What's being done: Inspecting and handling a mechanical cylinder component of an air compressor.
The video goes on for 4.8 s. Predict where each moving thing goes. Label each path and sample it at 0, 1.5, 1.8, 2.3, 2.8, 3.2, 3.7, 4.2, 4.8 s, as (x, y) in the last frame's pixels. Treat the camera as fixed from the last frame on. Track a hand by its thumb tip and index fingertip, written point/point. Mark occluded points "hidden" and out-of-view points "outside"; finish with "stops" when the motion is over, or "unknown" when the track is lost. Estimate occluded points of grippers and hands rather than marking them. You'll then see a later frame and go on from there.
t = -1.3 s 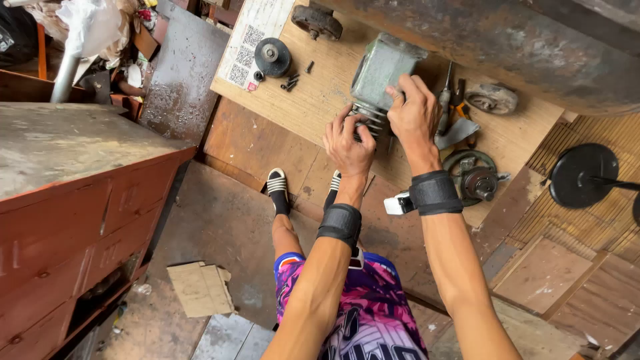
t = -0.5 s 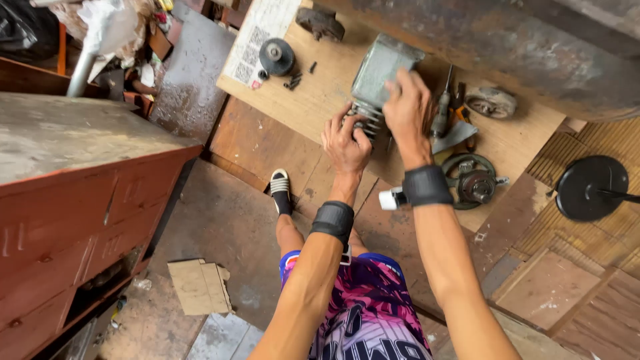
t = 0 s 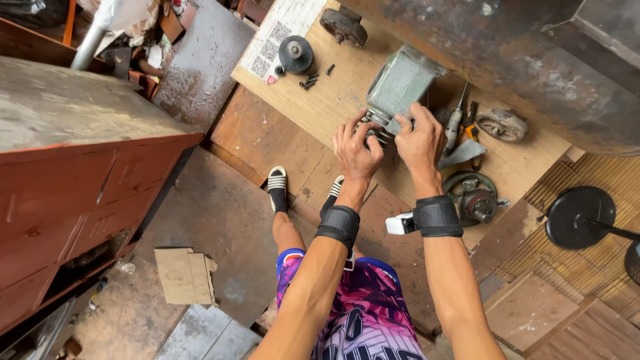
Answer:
small gray sandpaper piece: (396, 125) hidden hidden hidden hidden (417, 106) (418, 92) (420, 103) (412, 105)
right hand: (399, 116)/(411, 117) (392, 108)/(402, 86) (389, 95)/(401, 77) (394, 91)/(401, 71) (393, 88)/(402, 69) (411, 96)/(419, 98) (407, 88)/(418, 87) (411, 116)/(430, 98) (406, 130)/(410, 114)

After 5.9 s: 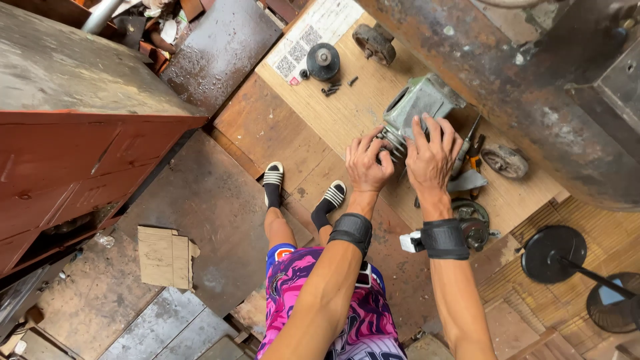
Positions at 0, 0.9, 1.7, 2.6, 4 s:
gray-green finned compressor cylinder block: (417, 112) (418, 114) (426, 108) (445, 159) (452, 132)
small gray sandpaper piece: (421, 117) (423, 128) (456, 166) (452, 178) (431, 118)
left hand: (381, 152)/(386, 148) (388, 148)/(386, 139) (406, 165)/(392, 109) (377, 170)/(420, 125) (393, 153)/(418, 106)
right hand: (409, 139)/(416, 119) (420, 140)/(429, 126) (461, 177)/(470, 169) (451, 182)/(456, 185) (428, 117)/(435, 124)

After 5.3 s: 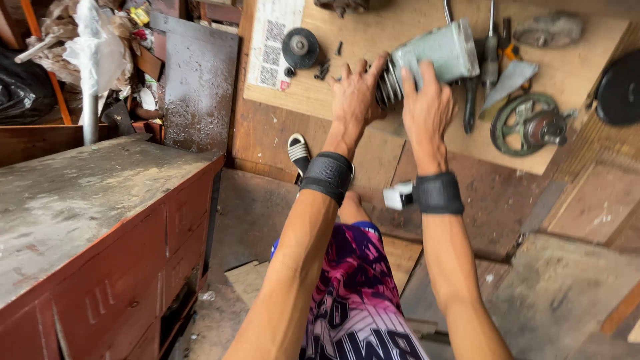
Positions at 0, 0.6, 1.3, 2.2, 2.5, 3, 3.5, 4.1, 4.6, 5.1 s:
small gray sandpaper piece: (410, 72) (410, 74) (405, 60) (409, 62) (415, 76) (410, 70) (419, 57) (416, 51) (398, 49) (408, 50)
right hand: (405, 71)/(420, 68) (402, 71)/(416, 69) (399, 61)/(412, 59) (403, 60)/(415, 58) (408, 74)/(420, 70) (402, 66)/(417, 63) (413, 53)/(429, 56) (401, 57)/(410, 41) (386, 66)/(396, 39) (395, 68)/(407, 42)

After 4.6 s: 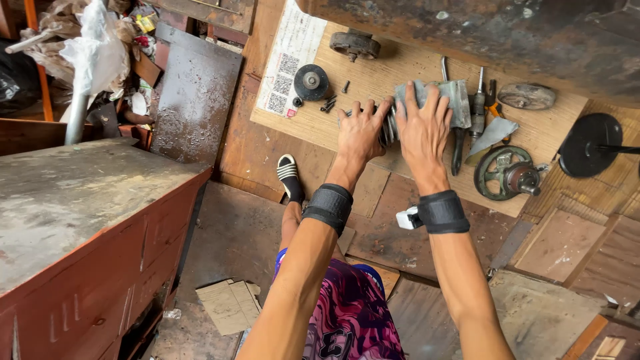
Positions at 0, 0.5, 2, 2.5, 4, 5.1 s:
gray-green finned compressor cylinder block: (427, 107) (427, 110) (429, 111) (430, 109) (431, 114) (441, 111)
small gray sandpaper piece: (411, 94) (419, 96) (421, 114) (416, 120) (451, 118) (456, 122)
left hand: (376, 148)/(388, 98) (378, 152)/(389, 97) (380, 149)/(392, 98) (381, 147)/(391, 96) (383, 153)/(396, 98) (393, 151)/(415, 95)
right hand: (398, 107)/(410, 85) (406, 110)/(420, 88) (405, 127)/(415, 108) (404, 141)/(416, 118) (440, 131)/(449, 114) (442, 138)/(459, 121)

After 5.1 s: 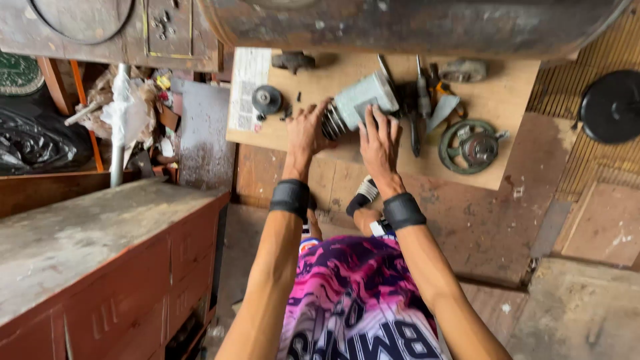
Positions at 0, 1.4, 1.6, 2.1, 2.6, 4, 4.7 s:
gray-green finned compressor cylinder block: (359, 104) (365, 96) (364, 96) (361, 94) (359, 91) (348, 91) (344, 91)
small gray sandpaper piece: (367, 109) (375, 108) (380, 101) (364, 95) (374, 94) (362, 95) (361, 89)
left hand: (331, 147)/(329, 97) (352, 146)/(332, 97) (350, 147)/(329, 97) (350, 146)/(327, 96) (341, 149)/(325, 94) (330, 146)/(318, 93) (328, 147)/(315, 95)
right hand: (361, 126)/(368, 108) (360, 116)/(382, 104) (363, 111)/(385, 96) (352, 106)/(372, 88) (365, 109)/(374, 85) (361, 108)/(364, 86) (363, 100)/(362, 83)

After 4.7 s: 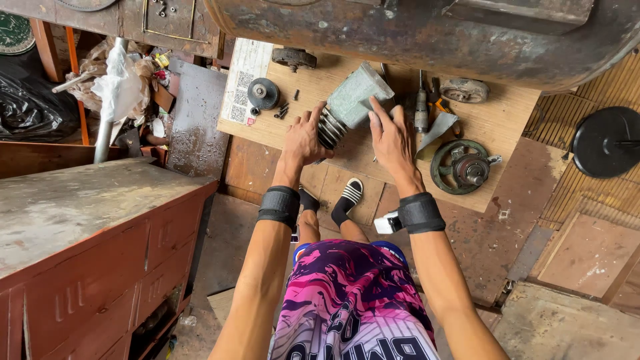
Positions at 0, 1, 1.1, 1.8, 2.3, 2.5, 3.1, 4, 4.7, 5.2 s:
gray-green finned compressor cylinder block: (353, 101) (352, 102) (351, 104) (348, 102) (347, 100) (344, 96) (343, 99) (339, 101) stops
small gray sandpaper piece: (371, 104) (374, 97) (371, 98) (364, 96) (343, 107) (338, 90) (328, 101) (326, 102) (333, 95) (333, 89)
left hand: (329, 155)/(323, 101) (327, 158)/(322, 102) (327, 161)/(322, 104) (326, 158)/(318, 102) (325, 158)/(314, 102) (324, 156)/(311, 101) (322, 153)/(310, 100) stops
right hand: (372, 116)/(373, 98) (370, 112)/(373, 91) (365, 114)/(369, 92) (361, 109)/(364, 88) (340, 118)/(343, 101) (336, 105)/(340, 87) (322, 111)/(332, 94) (319, 112)/(328, 95) (329, 107)/(338, 89) (327, 100)/(337, 83)

